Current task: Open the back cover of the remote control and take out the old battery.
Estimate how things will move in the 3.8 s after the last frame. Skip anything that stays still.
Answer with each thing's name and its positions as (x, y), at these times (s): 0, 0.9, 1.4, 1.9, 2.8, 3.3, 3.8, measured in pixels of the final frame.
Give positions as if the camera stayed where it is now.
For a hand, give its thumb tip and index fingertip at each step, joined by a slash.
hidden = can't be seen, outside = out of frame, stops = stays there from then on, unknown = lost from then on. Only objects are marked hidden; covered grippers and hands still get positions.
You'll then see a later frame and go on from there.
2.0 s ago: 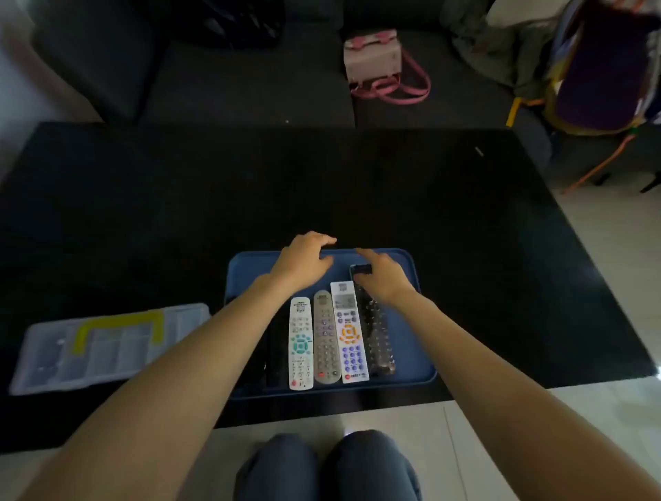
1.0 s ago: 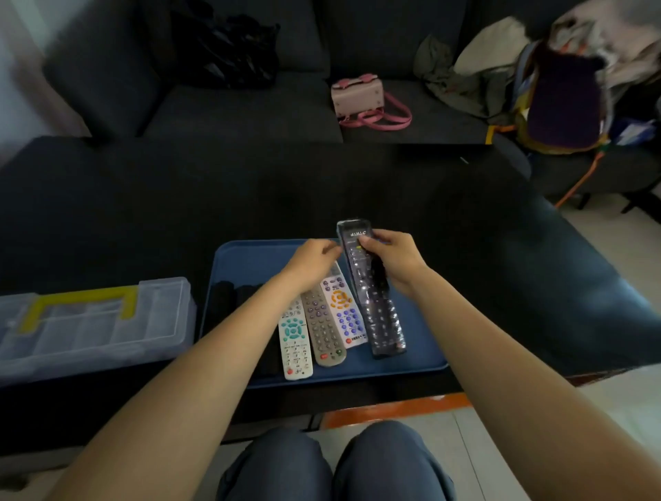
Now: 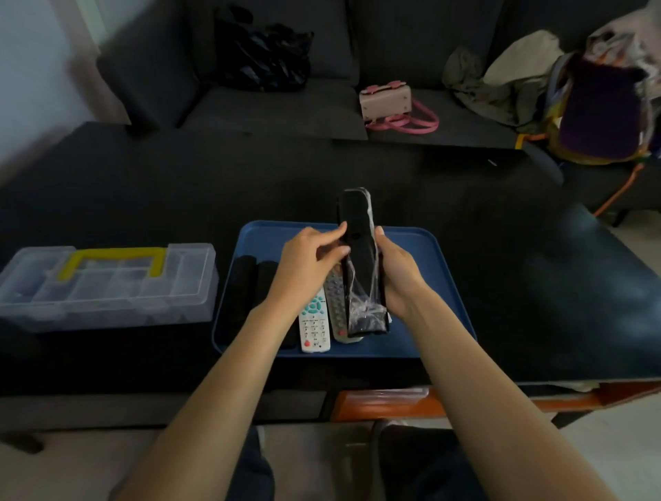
black remote in plastic wrap: (362, 262) (363, 269) (379, 273) (420, 276) (390, 285) (381, 285) (380, 285)
black battery cover: (357, 217) (347, 223) (367, 224) (384, 240) hidden hidden hidden
silver-white battery: hidden hidden hidden (417, 233) (368, 238) (356, 244) (353, 241)
dark purple battery: hidden hidden hidden (424, 232) (374, 239) hidden hidden
left hand: (346, 245)/(345, 215) (345, 247)/(340, 235) (372, 240)/(363, 225) (370, 238)/(372, 246) (372, 249)/(367, 220) (362, 244)/(354, 224) (363, 244)/(350, 228)
right hand: (376, 228)/(349, 241) (363, 231)/(346, 244) (378, 239)/(356, 242) (433, 245)/(404, 246) (390, 243)/(368, 251) (376, 245)/(355, 255) (374, 243)/(356, 254)

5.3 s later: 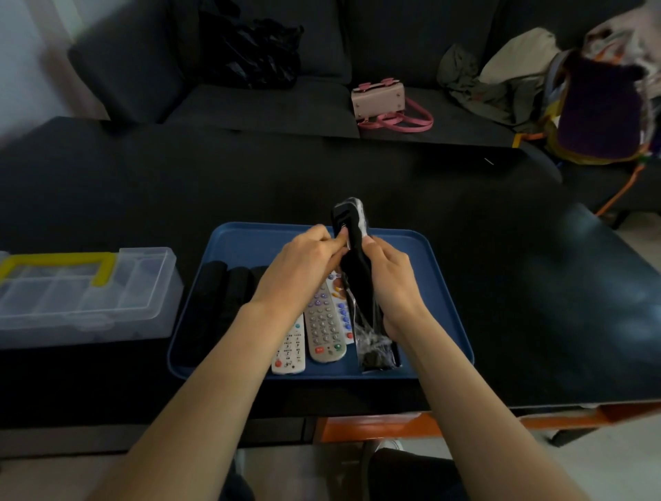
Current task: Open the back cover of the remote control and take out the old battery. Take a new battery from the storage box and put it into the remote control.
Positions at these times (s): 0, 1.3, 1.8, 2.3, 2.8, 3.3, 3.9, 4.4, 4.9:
black remote in plastic wrap: (364, 285) (363, 291) (371, 284) (273, 294) (86, 252) (138, 291) (200, 269) (213, 273) (217, 282)
clear storage box with yellow handle: (85, 295) (85, 295) (85, 295) (85, 295) (85, 295) (79, 293) (57, 289) (48, 281) (34, 285)
left hand: (348, 245)/(354, 225) (347, 245)/(338, 236) (333, 239)/(349, 243) (188, 243)/(212, 227) outside outside outside (105, 236)/(116, 214) (142, 256)/(141, 231)
right hand: (365, 238)/(342, 249) (359, 244)/(339, 257) (376, 237)/(350, 248) (251, 251)/(246, 191) (89, 330)/(94, 275) (103, 313)/(101, 278) (120, 260)/(166, 221) (171, 239)/(170, 229) (186, 256)/(180, 231)

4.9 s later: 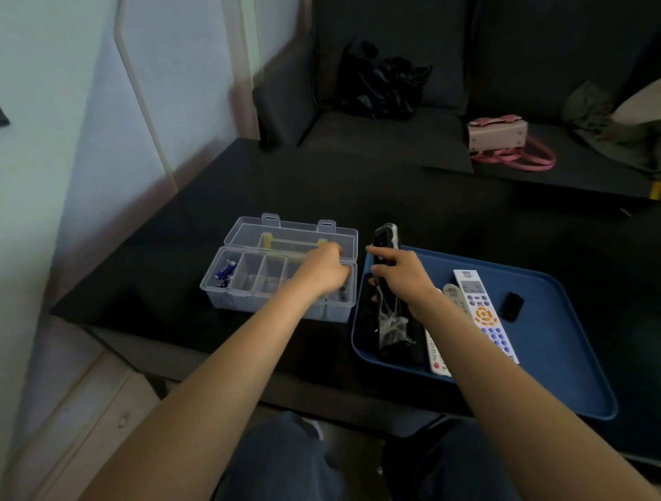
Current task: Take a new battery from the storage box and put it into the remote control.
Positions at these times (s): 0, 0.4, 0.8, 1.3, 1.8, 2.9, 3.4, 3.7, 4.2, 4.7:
black remote in plastic wrap: (390, 291) (348, 286) (280, 285) (274, 279) (278, 280) (341, 282) (400, 288) (407, 294) (417, 295) (419, 294)
blue battery: hidden hidden hidden hidden hidden (302, 235) (357, 245) (387, 251) (400, 251) (385, 254)
blue battery: hidden hidden hidden (210, 236) (230, 237) (273, 228) (335, 231) (357, 231) (368, 234) (366, 229)
left hand: (348, 263)/(342, 244) (287, 248)/(293, 244) (219, 262)/(210, 259) (218, 246)/(225, 247) (241, 264)/(228, 254) (304, 228)/(307, 232) (370, 238)/(355, 235) (384, 234)/(373, 240) (399, 252)/(382, 246) (389, 232)/(385, 239)
right hand: (373, 267)/(365, 247) (327, 263)/(331, 210) (257, 268)/(271, 217) (252, 262)/(251, 217) (255, 262)/(267, 217) (316, 258)/(324, 218) (380, 264)/(390, 228) (388, 270)/(399, 233) (398, 269)/(407, 232) (401, 269)/(411, 229)

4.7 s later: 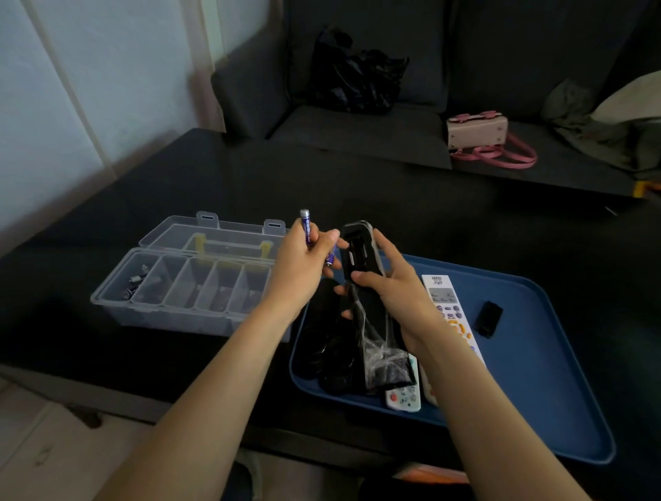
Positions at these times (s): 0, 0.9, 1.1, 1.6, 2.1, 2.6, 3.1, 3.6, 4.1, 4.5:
blue battery: (330, 257) hidden hidden hidden (352, 258) (355, 252) (358, 246) (354, 250) (368, 251) (371, 256)
blue battery: (307, 225) (335, 237) (341, 242) (343, 248) (347, 248) (340, 243) (315, 235) (310, 239) (331, 233) (347, 241)
left hand: (335, 229)/(330, 238) (365, 252)/(343, 254) (366, 257)/(342, 260) (361, 263)/(343, 265) (365, 260)/(344, 259) (360, 256)/(345, 261) (361, 255)/(332, 246) (358, 260)/(335, 250) (338, 227)/(356, 245) (352, 234)/(353, 219)
right hand: (350, 275)/(366, 226) (352, 275)/(365, 231) (348, 276)/(364, 233) (358, 275)/(375, 226) (376, 254)/(376, 229) (376, 257)/(376, 226) (376, 256)/(374, 221) (365, 259)/(367, 228) (366, 257)/(359, 259) (380, 258)/(352, 267)

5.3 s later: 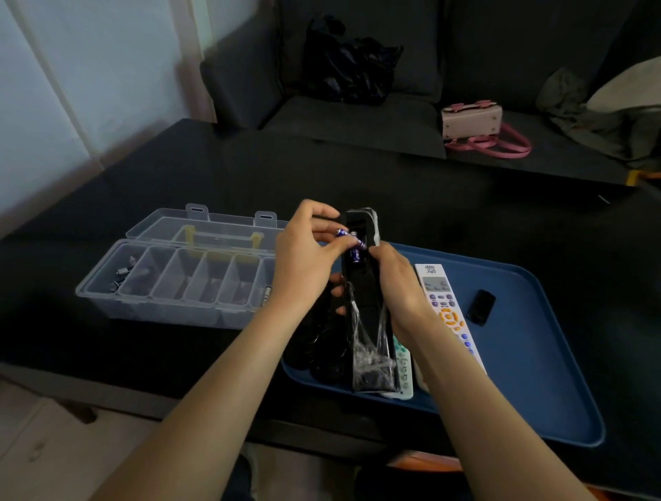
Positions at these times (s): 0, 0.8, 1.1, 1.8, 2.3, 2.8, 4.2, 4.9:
black remote in plastic wrap: (368, 302) (396, 317) (408, 315) (412, 323) (418, 334) (414, 323) (413, 307) (393, 295)
black battery cover: (480, 307) (480, 307) (480, 307) (480, 307) (480, 307) (480, 307) (469, 292) (429, 251)
blue battery: (355, 252) (381, 260) (392, 257) (396, 263) (402, 273) (406, 269) (414, 252) (396, 238)
blue battery: (351, 240) (389, 256) (400, 253) (404, 266) (411, 274) (413, 270) (421, 253) (404, 238)
left hand: (355, 236)/(340, 215) (386, 239)/(386, 236) (367, 255)/(396, 233) (379, 240)/(394, 220) (392, 241)/(397, 226) (410, 247)/(407, 229) (419, 245)/(420, 256) (398, 230)/(407, 242)
right hand: (366, 250)/(345, 254) (390, 260)/(369, 262) (404, 257)/(387, 260) (400, 243)/(376, 269) (399, 248)/(382, 276) (411, 245)/(389, 267) (477, 300)/(472, 288) (426, 237)/(429, 215)

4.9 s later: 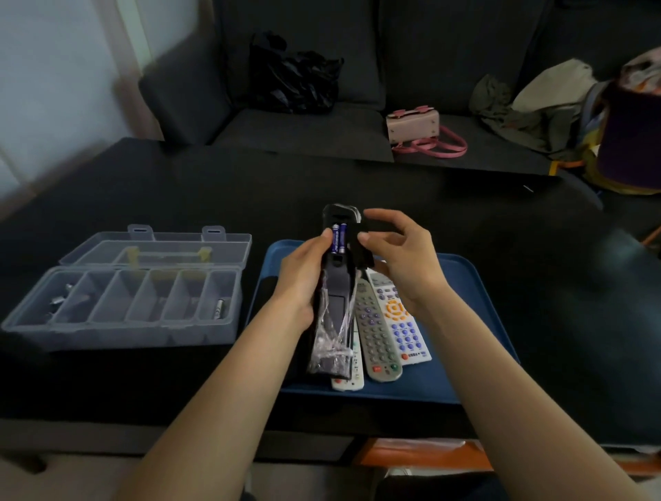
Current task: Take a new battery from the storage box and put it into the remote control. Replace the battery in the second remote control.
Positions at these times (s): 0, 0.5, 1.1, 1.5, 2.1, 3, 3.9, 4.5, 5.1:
black remote in plastic wrap: (336, 292) (327, 296) (329, 298) (327, 302) (330, 305) (459, 313) stops
black battery cover: (362, 248) (340, 243) (336, 244) (334, 248) (329, 249) hidden hidden hidden hidden
white remote with orange and blue buttons and dark back: (396, 311) (396, 311) (396, 311) (396, 311) (396, 311) (404, 314) (409, 338) (411, 329) (381, 284)
left hand: (336, 232)/(347, 242) (333, 232)/(345, 240) (328, 237)/(342, 245) (327, 239)/(343, 247) (326, 245)/(339, 247) (396, 279)/(389, 255) (373, 308)/(381, 282) (351, 313)/(373, 299) (355, 259)/(356, 231)
right hand: (360, 236)/(361, 215) (340, 225)/(336, 222) (330, 257)/(337, 229) (327, 252)/(332, 228) (333, 257)/(330, 234) (428, 271)/(429, 255) (398, 306)/(401, 285) (389, 327)/(406, 292) (375, 278)/(370, 259)

